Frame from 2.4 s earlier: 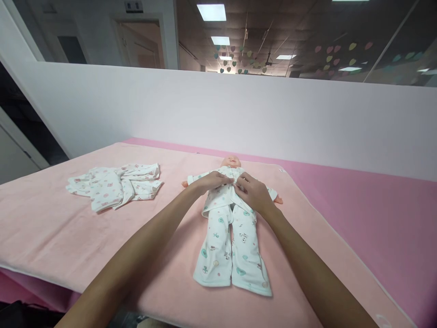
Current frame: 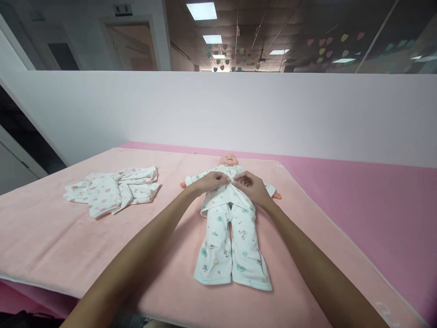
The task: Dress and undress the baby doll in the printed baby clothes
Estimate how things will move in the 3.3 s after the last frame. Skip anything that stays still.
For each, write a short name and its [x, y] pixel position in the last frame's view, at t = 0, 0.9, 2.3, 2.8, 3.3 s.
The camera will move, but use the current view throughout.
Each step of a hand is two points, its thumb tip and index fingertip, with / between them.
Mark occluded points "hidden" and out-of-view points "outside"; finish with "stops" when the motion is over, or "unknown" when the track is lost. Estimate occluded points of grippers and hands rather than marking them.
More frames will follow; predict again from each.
left hand: [233, 183]/[229, 184] [235, 173]/[224, 175] unknown
right hand: [234, 181]/[235, 180] [235, 170]/[242, 173] [234, 174]/[234, 172] [234, 172]/[236, 174] [232, 169]/[233, 173]

